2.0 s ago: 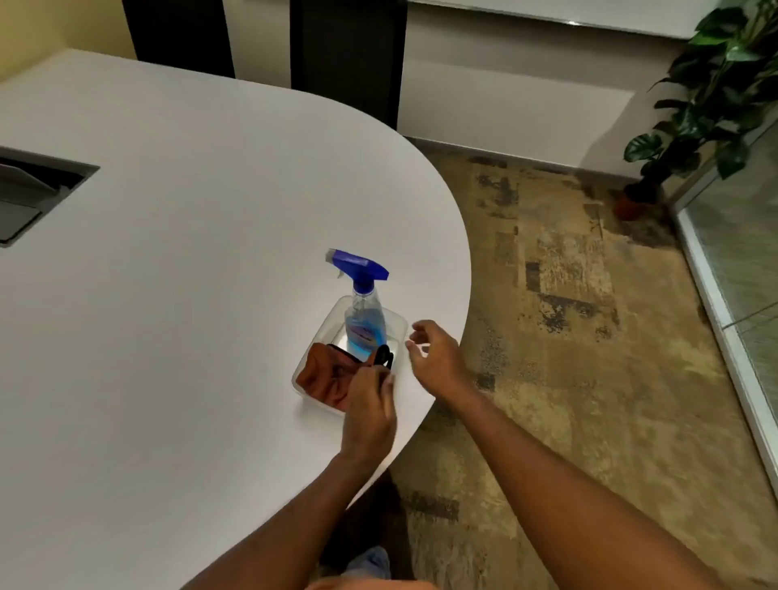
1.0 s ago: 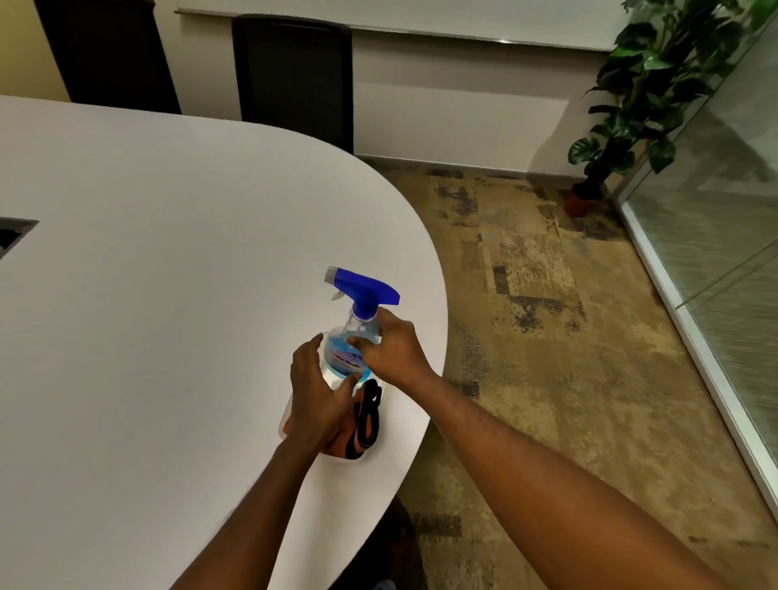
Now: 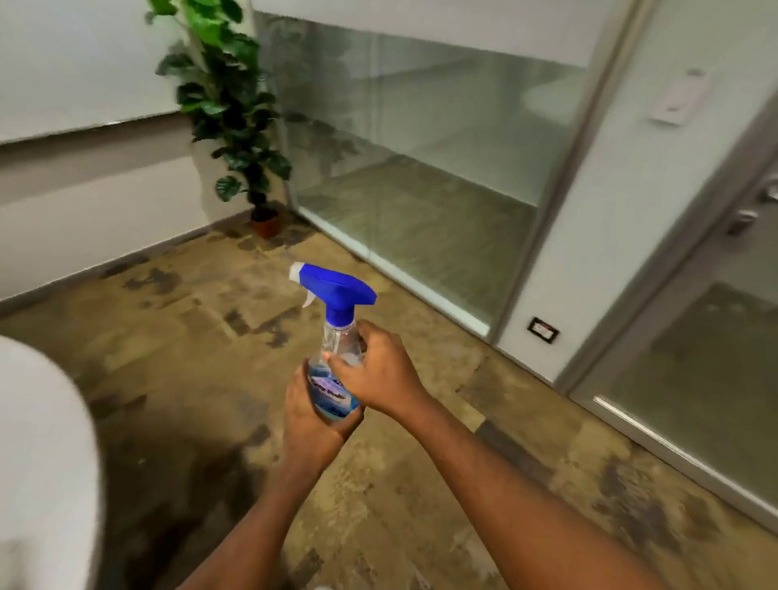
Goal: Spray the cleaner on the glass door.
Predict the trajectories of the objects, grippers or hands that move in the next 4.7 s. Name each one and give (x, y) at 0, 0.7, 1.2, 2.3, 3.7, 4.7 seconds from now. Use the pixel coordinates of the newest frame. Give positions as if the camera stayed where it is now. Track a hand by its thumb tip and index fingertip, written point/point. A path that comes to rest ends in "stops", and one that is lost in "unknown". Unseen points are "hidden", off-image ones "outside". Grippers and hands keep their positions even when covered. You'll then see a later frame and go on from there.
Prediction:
blue spray bottle of cleaner: (337, 353) (687, 311) outside outside outside outside
left hand: (365, 407)/(317, 361) (684, 374)/(675, 323) outside outside outside outside
right hand: (326, 356)/(343, 348) (691, 283)/(705, 268) outside outside outside outside

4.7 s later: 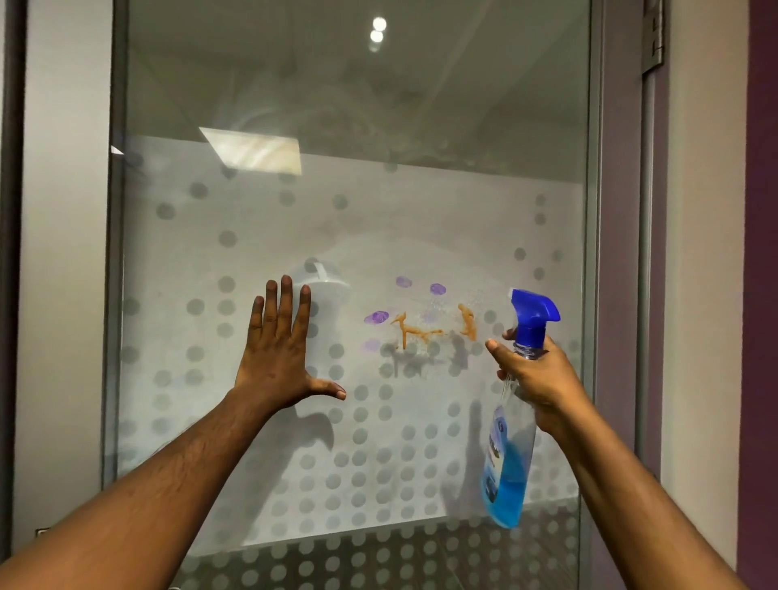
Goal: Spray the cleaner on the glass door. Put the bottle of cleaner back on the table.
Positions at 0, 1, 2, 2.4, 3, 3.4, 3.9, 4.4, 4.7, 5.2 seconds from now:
blue spray bottle of cleaner: (515, 411) (393, 447) hidden hidden hidden hidden hidden hidden hidden hidden
left hand: (353, 389)/(299, 289) (295, 451)/(238, 368) unknown
right hand: (488, 339)/(502, 335) (336, 387)/(361, 360) unknown

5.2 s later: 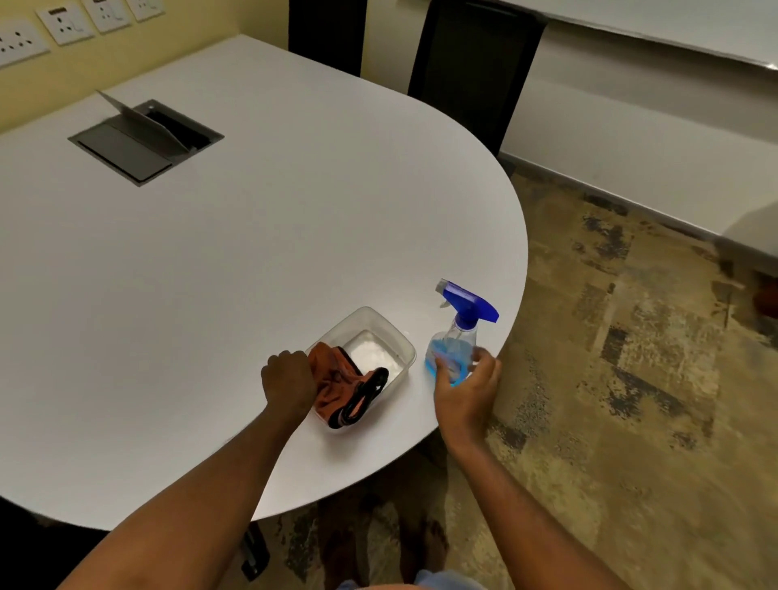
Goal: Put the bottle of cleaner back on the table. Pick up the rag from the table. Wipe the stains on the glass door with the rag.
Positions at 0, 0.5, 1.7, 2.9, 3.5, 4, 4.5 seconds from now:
orange rag with black trim: (344, 386) (340, 386) (343, 369) outside outside hidden hidden
left hand: (301, 371)/(299, 375) (300, 364)/(303, 369) (295, 347)/(296, 346) outside unknown
right hand: (431, 360)/(462, 349) (350, 384)/(387, 353) (357, 365)/(393, 352) outside unknown

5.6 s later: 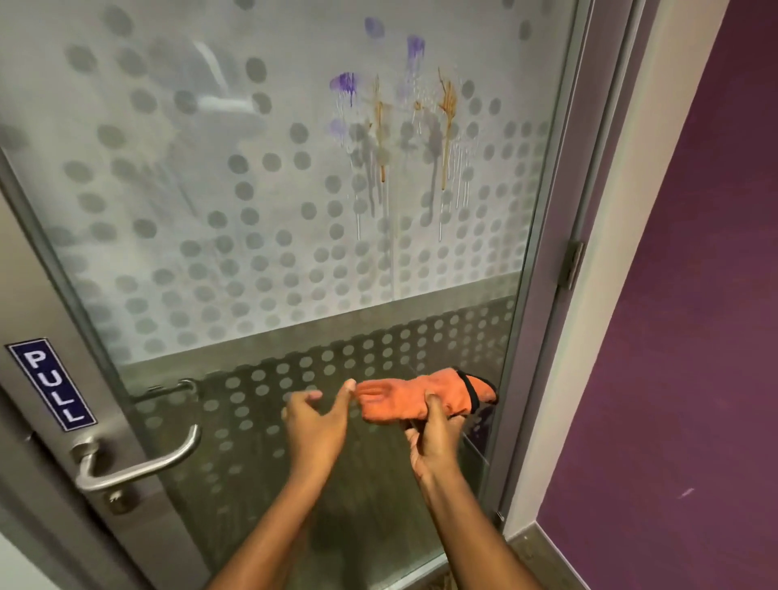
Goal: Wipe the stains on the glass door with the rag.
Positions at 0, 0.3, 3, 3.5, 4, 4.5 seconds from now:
orange rag with black trim: (423, 395) (411, 349) (442, 58) (398, 88) (356, 116) (363, 169)
left hand: (346, 378)/(324, 389) (280, 264)/(267, 265) (284, 88)/(250, 46) unknown
right hand: (425, 394)/(440, 387) (413, 337)/(429, 335) (427, 53)/outside unknown

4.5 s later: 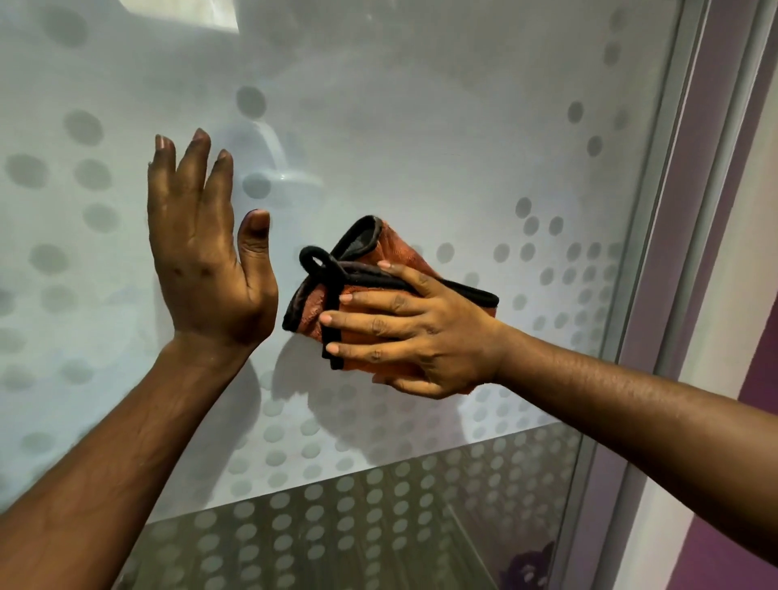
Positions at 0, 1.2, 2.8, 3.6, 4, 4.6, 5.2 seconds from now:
orange rag with black trim: (383, 304) (398, 400) (407, 207) (538, 284) (516, 346) (387, 324) (537, 204)
left hand: (247, 199)/(216, 154) (265, 202)/(226, 150) (252, 211)/(215, 164) (271, 219)/(226, 169) (278, 219)/(230, 170) (248, 220)/(223, 174) (274, 234)/(236, 189)
right hand: (372, 359)/(330, 331) (382, 436)/(345, 432) (361, 237)/(330, 213) (517, 256)/(538, 214) (501, 315)/(523, 285) (341, 352)/(317, 330) (511, 177)/(527, 129)

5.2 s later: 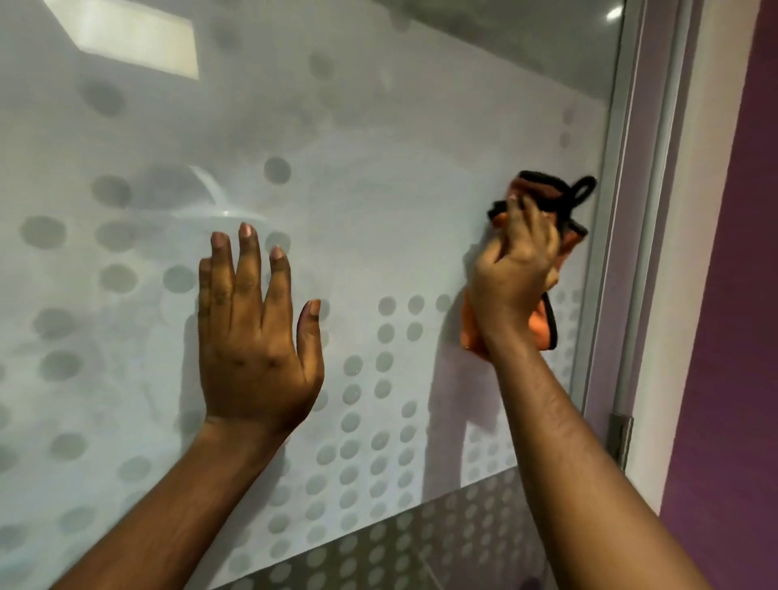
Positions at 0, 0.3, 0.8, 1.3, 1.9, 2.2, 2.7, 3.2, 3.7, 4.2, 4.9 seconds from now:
orange rag with black trim: (523, 262) (542, 368) (463, 496) (389, 521) (398, 388) (453, 333) (511, 381) (397, 505) (417, 524) (398, 556) (368, 573)
left hand: (301, 293)/(264, 250) (308, 295)/(268, 248) (311, 296)/(269, 245) (307, 296)/(268, 248) (306, 297)/(265, 244) (314, 299)/(270, 245) (330, 305)/(270, 245) (329, 306)/(270, 244) (323, 317)/(269, 248) (332, 318)/(274, 250) (317, 351)/(275, 272)
right hand: (500, 239)/(511, 199) (549, 346)/(557, 321) (486, 455)/(501, 448) (342, 532)/(404, 473) (382, 369)/(377, 341) (450, 305)/(452, 280) (512, 363)/(519, 345) (316, 536)/(399, 453) (414, 501)/(452, 467) (369, 537)/(430, 490) outside/(374, 522)

